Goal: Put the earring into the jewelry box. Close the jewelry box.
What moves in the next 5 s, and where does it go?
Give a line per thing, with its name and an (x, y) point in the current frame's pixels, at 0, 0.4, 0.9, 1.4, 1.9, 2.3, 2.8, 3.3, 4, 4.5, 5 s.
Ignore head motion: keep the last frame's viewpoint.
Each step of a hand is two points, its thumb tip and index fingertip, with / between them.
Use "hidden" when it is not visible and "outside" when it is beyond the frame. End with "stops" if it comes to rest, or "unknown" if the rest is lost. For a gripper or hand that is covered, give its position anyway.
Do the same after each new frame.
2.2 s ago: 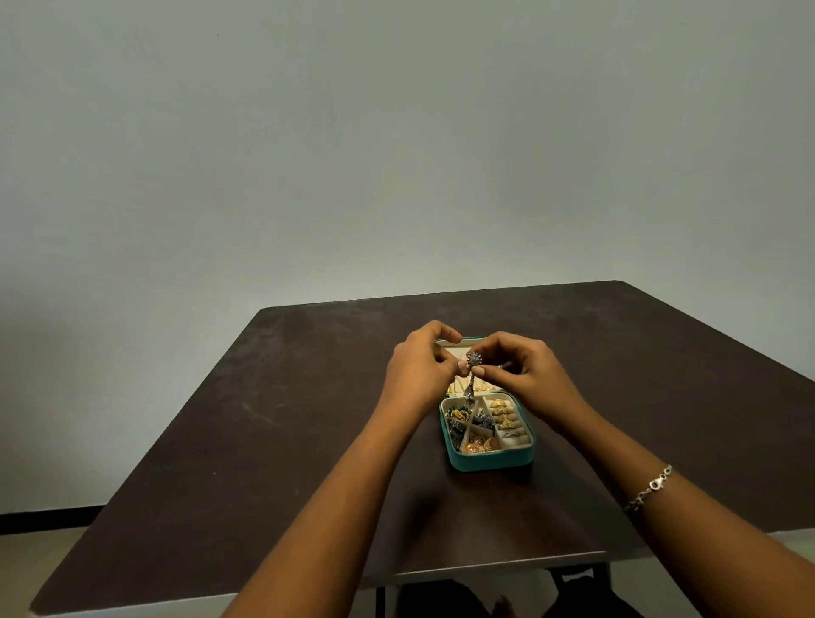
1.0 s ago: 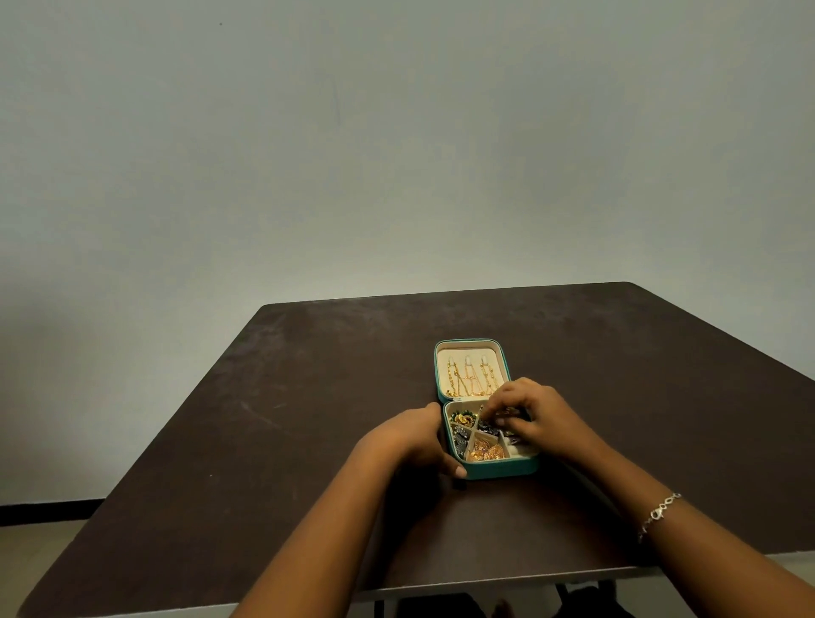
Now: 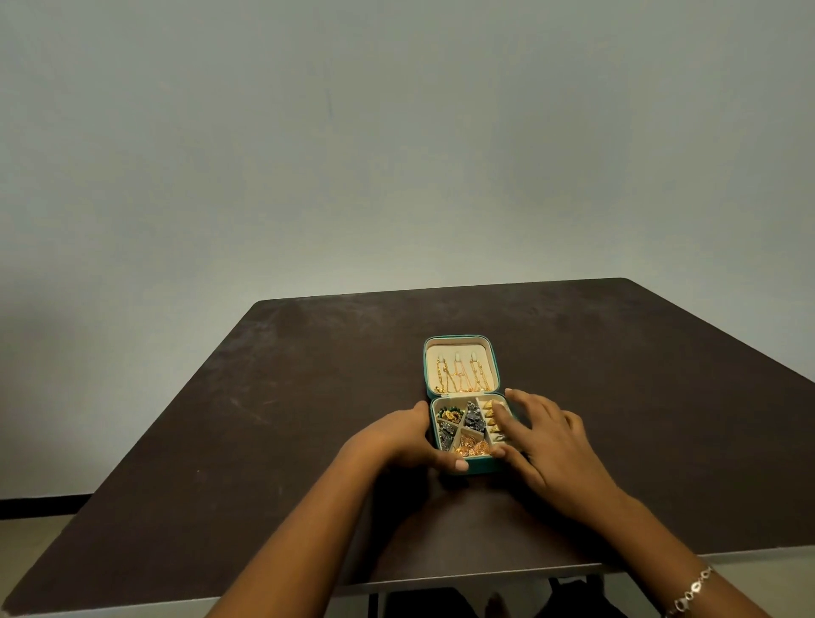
left hand: (465, 464)/(439, 407) (468, 452)/(442, 407) (468, 456)/(442, 408) (469, 457)/(442, 408) (456, 387)/(437, 395) (423, 367)/(433, 366) (431, 381)/(448, 375) (436, 424)/(419, 372) (440, 419)/(424, 369) (442, 424)/(440, 373) (418, 374)/(438, 363)
right hand: (513, 447)/(489, 389) (498, 430)/(483, 384) (477, 420)/(460, 388) (488, 428)/(463, 384) (550, 381)/(515, 359) (539, 355)/(508, 367) (515, 363)/(478, 373) (510, 425)/(510, 362) (507, 426)/(510, 358) (503, 407)/(510, 359) (544, 359)/(507, 365)

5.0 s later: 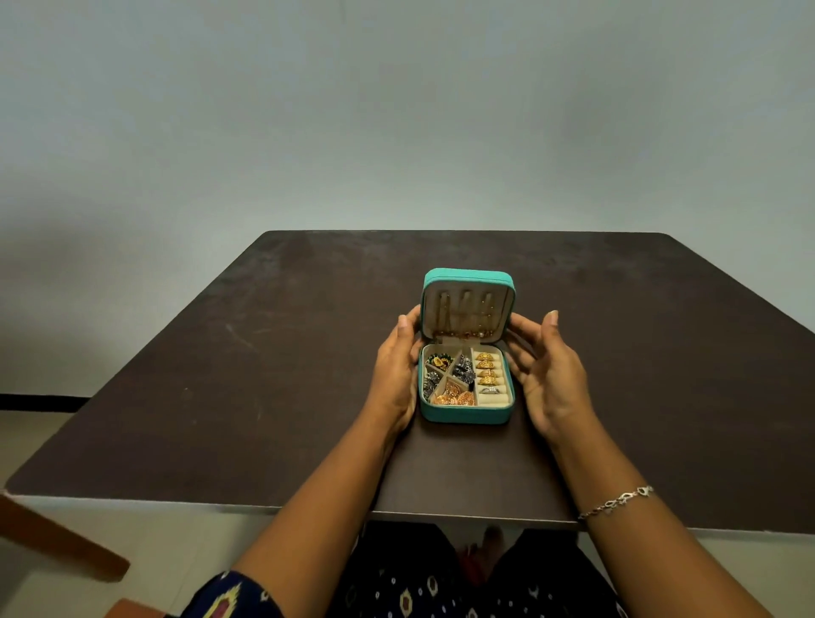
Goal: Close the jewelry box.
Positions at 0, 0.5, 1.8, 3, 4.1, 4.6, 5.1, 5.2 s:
teal zippered jewelry box: (466, 352) (468, 367) (465, 373) stops
left hand: (407, 316)/(431, 306) (413, 316)/(434, 319) (402, 309)/(440, 319) (408, 337)/(421, 334) (401, 405)/(406, 403) (434, 395)/(413, 393) (454, 396)/(415, 325) (455, 396)/(422, 326)
right hand: (545, 312)/(505, 315) (544, 321)/(515, 332) (469, 427)/(473, 335) (470, 425)/(472, 339) (473, 425)/(470, 340) (472, 435)/(485, 338) (465, 438)/(466, 431) (449, 422)/(455, 415)

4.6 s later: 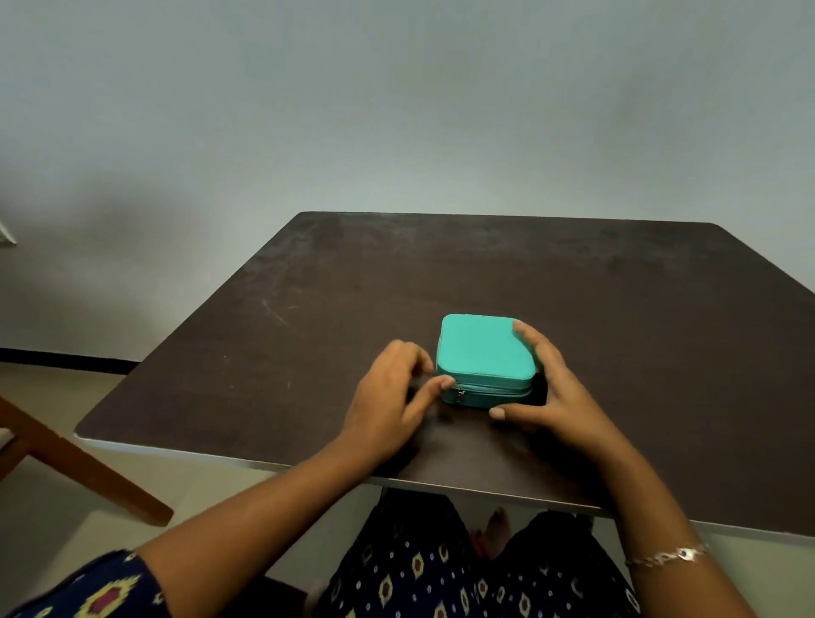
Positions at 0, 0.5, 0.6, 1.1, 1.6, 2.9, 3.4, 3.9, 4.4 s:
left hand: (451, 375)/(432, 372) (471, 377)/(438, 308) (473, 377)/(445, 310) (477, 379)/(461, 314) (475, 382)/(457, 319) (472, 393)/(455, 317) (469, 392)/(457, 311) (469, 389)/(457, 311) (477, 345)/(437, 323)
right hand: (487, 416)/(506, 323) (480, 418)/(482, 412) (466, 402)/(472, 396) (459, 383)/(471, 395) (476, 413)/(480, 420) (559, 396)/(562, 402) (552, 349)/(551, 355) (522, 326)/(520, 331) (552, 340)/(526, 335)

